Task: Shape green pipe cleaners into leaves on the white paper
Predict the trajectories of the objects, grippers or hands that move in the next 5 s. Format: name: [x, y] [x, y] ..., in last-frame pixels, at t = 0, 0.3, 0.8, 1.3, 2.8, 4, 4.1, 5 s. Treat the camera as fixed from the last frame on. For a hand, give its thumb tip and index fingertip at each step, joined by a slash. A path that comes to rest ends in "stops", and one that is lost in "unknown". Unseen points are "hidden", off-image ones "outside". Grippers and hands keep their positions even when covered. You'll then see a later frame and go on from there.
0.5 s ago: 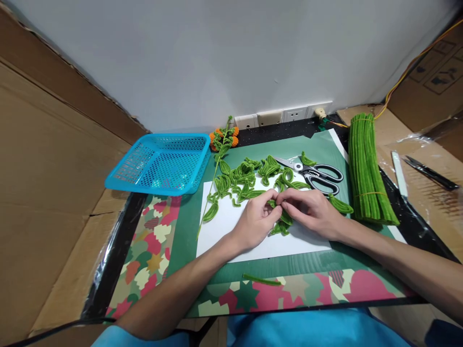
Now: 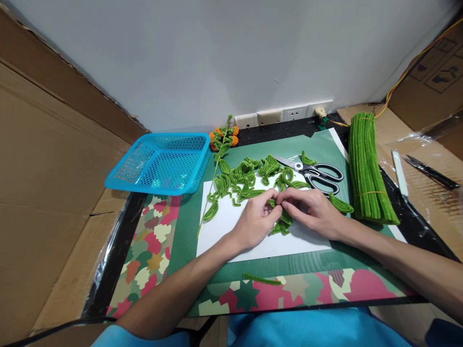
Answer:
green pipe cleaner leaf: [274, 204] [274, 205] [274, 204] [275, 204] [285, 204] stops
left hand: [285, 207]/[281, 209] [285, 206]/[281, 210] [285, 206]/[281, 209] [284, 206]/[281, 209] [287, 203]/[278, 215] [291, 205]/[275, 223] stops
right hand: [284, 205]/[278, 207] [284, 205]/[278, 207] [284, 205]/[279, 209] [285, 206]/[279, 209] [291, 196]/[285, 199] [290, 193]/[283, 191] [291, 193]/[283, 193] [287, 195]/[283, 192]

